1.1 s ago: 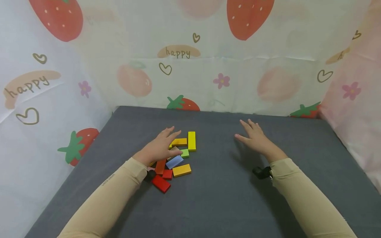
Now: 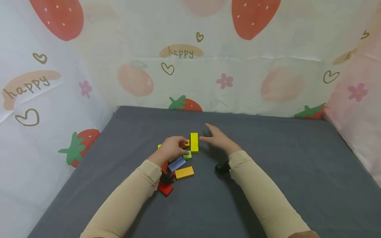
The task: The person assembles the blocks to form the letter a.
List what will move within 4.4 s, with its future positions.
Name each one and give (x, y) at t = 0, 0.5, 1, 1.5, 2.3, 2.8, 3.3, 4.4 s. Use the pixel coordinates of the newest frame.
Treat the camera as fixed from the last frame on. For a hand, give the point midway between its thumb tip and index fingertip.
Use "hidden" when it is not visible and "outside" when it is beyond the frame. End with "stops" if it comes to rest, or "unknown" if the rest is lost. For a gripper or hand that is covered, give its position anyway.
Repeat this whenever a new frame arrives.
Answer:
long yellow block: (194, 142) (194, 142) (194, 143) (198, 145) (202, 149) (202, 149) (203, 149) (226, 142)
small green square block: (188, 156) (188, 156) (188, 155) (189, 155) (190, 155) (191, 155) (190, 154) (203, 153)
left hand: (187, 147) (186, 151) (186, 154) (187, 154) (187, 155) (188, 156) (188, 154) (202, 151)
right hand: (200, 130) (193, 135) (191, 138) (193, 141) (197, 145) (198, 146) (200, 142) (224, 133)

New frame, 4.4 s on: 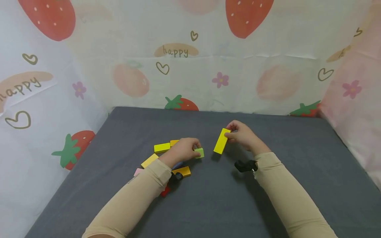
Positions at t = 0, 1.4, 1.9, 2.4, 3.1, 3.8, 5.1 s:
long yellow block: (222, 141) (257, 150) (258, 154) (256, 159) (254, 162) (253, 165) (254, 167)
small green square block: (199, 153) (249, 178) (251, 181) (253, 182) (254, 181) (254, 182) (256, 185)
left hand: (198, 151) (240, 174) (241, 176) (243, 178) (243, 179) stops
right hand: (221, 132) (253, 140) (253, 144) (250, 148) (247, 151) (246, 154) (249, 159)

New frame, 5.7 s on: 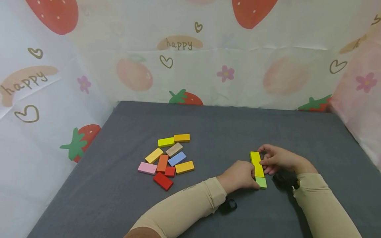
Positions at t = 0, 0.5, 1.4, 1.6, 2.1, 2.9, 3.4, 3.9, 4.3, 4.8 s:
left hand: (248, 180) (249, 180) (248, 180) (248, 180) (247, 180) (231, 169) (198, 143) (184, 131) (182, 132) (179, 137)

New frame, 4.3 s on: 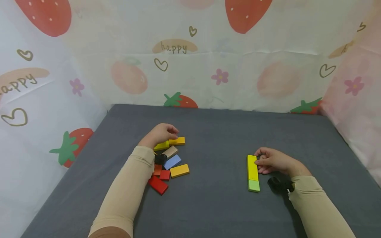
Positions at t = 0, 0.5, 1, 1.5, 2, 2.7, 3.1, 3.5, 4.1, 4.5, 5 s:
orange-yellow block: (177, 141) (178, 141) (178, 141) (178, 140) (178, 137) (201, 139) (216, 150) (228, 153) (232, 156) (233, 155) (236, 155)
left hand: (177, 134) (174, 139) (174, 140) (174, 140) (175, 137) (195, 139) (209, 146) (219, 149) (224, 152) stops

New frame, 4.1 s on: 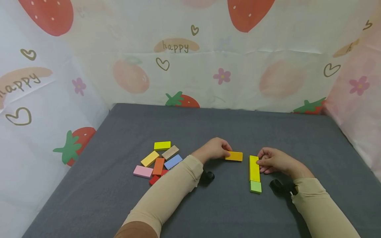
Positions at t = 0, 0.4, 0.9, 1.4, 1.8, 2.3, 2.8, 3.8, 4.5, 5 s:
left hand: (226, 152) (226, 151) (228, 150) (232, 154) (232, 154) (232, 153) (232, 153) (232, 151) (207, 135) (182, 129)

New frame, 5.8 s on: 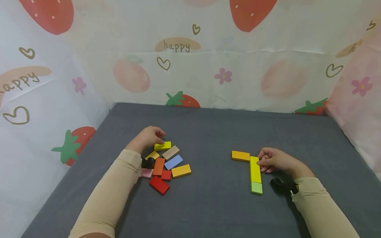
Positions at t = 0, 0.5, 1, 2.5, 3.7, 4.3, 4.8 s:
short bright yellow block: (163, 145) (163, 145) (163, 145) (162, 137) (196, 143) (215, 153) (220, 152)
left hand: (165, 138) (163, 142) (162, 144) (161, 135) (193, 141) (211, 149) (215, 149)

